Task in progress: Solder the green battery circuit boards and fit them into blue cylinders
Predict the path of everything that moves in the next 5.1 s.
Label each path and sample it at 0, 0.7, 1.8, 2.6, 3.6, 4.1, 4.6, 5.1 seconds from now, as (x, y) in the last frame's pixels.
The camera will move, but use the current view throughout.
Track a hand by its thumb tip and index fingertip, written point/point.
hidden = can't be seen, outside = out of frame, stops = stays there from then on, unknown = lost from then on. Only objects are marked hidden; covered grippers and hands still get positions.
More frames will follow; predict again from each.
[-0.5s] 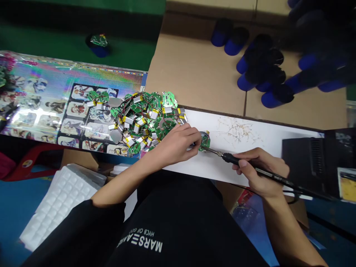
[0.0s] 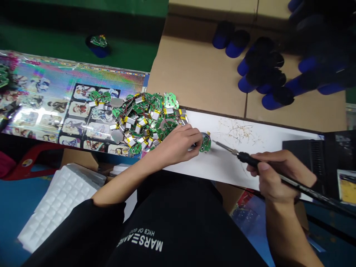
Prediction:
black soldering iron: (260, 165) (223, 148) (258, 169) (237, 183) (263, 184) (266, 178) (179, 151) (244, 158)
green circuit board on blue cylinder: (204, 142) (205, 142) (206, 141) (206, 142) (206, 142) (204, 142) (115, 40) (114, 38)
green circuit board with battery: hidden hidden hidden hidden hidden hidden (156, 154) (208, 146)
left hand: (198, 144)/(198, 148) (201, 146)/(199, 147) (201, 144)/(201, 149) (202, 145)/(201, 148) (202, 145)/(201, 148) (200, 148)/(201, 145) (130, 46)/(117, 47) (215, 74)/(221, 61)
right hand: (256, 156)/(255, 155) (203, 148)/(207, 144) (269, 173)/(262, 159) (225, 176)/(229, 172) (250, 175)/(259, 172) (246, 171)/(252, 167) (170, 156)/(167, 148) (219, 153)/(231, 148)

